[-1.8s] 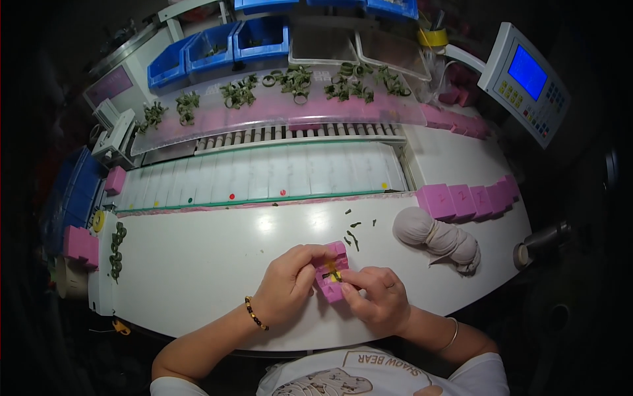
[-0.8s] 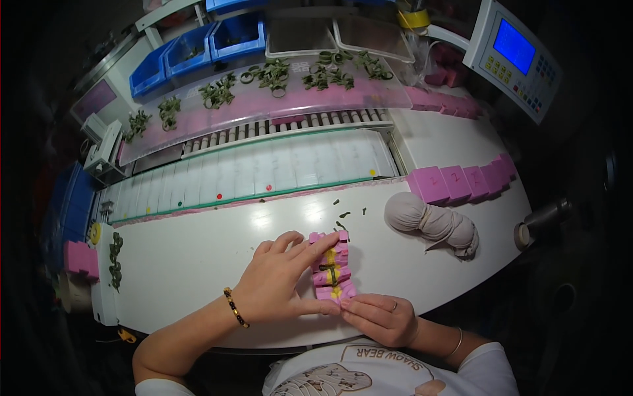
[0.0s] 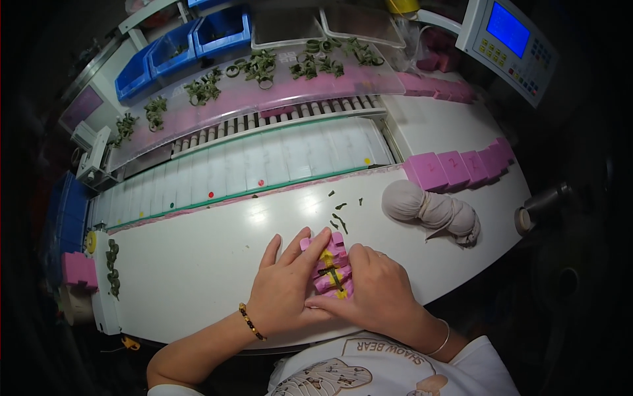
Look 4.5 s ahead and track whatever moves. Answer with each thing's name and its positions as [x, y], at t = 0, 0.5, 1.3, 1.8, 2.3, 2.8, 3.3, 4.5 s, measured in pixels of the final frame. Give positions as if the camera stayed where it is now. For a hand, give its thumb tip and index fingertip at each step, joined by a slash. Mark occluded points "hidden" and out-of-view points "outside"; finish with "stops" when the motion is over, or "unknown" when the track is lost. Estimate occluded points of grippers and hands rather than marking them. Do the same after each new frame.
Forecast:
pink rubber mold block: [331, 267] [325, 269] [320, 265] [333, 269] [337, 267] [336, 270] [339, 251] [353, 298]
grey knotted cloth pouch: [430, 209] [430, 209] [430, 209] [430, 209] [430, 209] [428, 210] [378, 280] [428, 214]
green wax ring: [332, 273] [333, 275] [339, 271] [368, 230] [350, 217] stops
pink and yellow core plug: hidden hidden [334, 283] [373, 242] [355, 228] stops
pink and yellow core socket: hidden hidden [353, 269] [377, 224] [356, 205] [356, 205] [356, 205] hidden
left hand: [339, 308]/[326, 231] [339, 305]/[327, 232] [345, 308]/[326, 229] [347, 310]/[323, 228] [347, 310]/[323, 229] [344, 312]/[322, 228] [339, 306]/[329, 230] [333, 335]/[346, 325]
right hand: [313, 305]/[352, 267] [319, 289]/[350, 266] [335, 290]/[359, 267] [367, 254]/[373, 214] [357, 238]/[368, 191] [428, 223]/[412, 187] [359, 300]/[339, 287] [361, 215]/[353, 204]

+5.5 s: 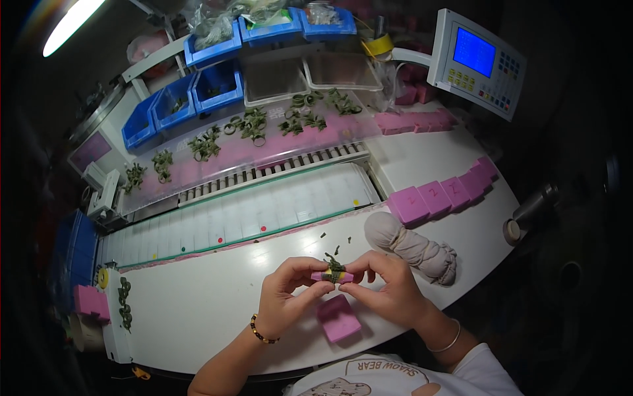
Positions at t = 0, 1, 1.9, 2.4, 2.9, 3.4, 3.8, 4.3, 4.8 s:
green wax ring: [334, 272] [329, 274] [329, 302] [316, 299] [305, 284] [302, 264] [299, 256] [314, 264] [325, 272]
pink and yellow core plug: [321, 276] [312, 284] hidden hidden hidden [309, 292] [299, 276] [310, 285] [304, 285]
pink and yellow core socket: [345, 277] [342, 274] [337, 287] [333, 295] [324, 283] [325, 262] [350, 254] [356, 274] [362, 293]
left hand: [327, 285]/[322, 260] [331, 287]/[333, 257] [343, 305]/[331, 290] [329, 302]/[320, 288] [313, 285]/[310, 274] [293, 259]/[305, 256] [276, 249]/[298, 245] [304, 266]/[314, 249] [322, 280]/[325, 258]
right hand: [346, 287]/[349, 270] [341, 283]/[341, 269] [339, 287]/[344, 292] [341, 284]/[346, 295] [335, 273]/[345, 285] [342, 255]/[347, 267] [363, 245]/[335, 247] [334, 270]/[333, 260] [346, 267]/[342, 290]

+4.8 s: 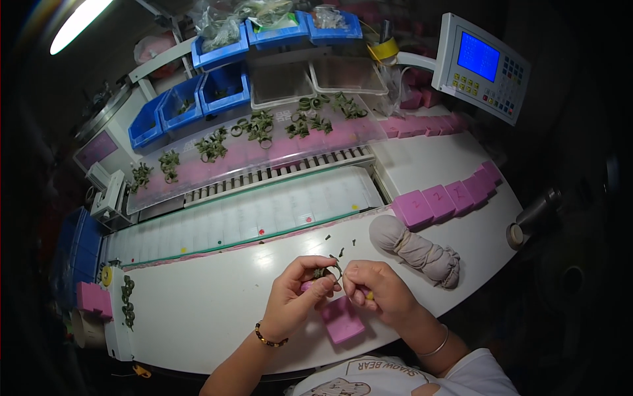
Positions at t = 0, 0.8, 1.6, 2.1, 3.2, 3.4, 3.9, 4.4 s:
green wax ring: [329, 273] [342, 277] [372, 199] [371, 96] hidden hidden hidden hidden
pink and yellow core plug: [309, 286] hidden [309, 287] [305, 283] [298, 265] [291, 263] [311, 284] [319, 286]
pink and yellow core socket: [366, 295] [365, 274] [401, 200] hidden [393, 128] [386, 166] [356, 272] [350, 275]
left hand: [326, 282]/[330, 259] [342, 292]/[337, 260] [338, 285]/[323, 252] [327, 276]/[323, 261] [303, 265]/[298, 251] [299, 265]/[294, 249] [312, 290]/[313, 269] [318, 294]/[318, 270]
right hand: [351, 269]/[346, 292] [346, 274]/[338, 268] [381, 197]/[375, 193] [370, 98]/[373, 99] [388, 121]/[387, 109] [389, 173]/[377, 155] [353, 288]/[345, 259] [351, 291]/[343, 261]

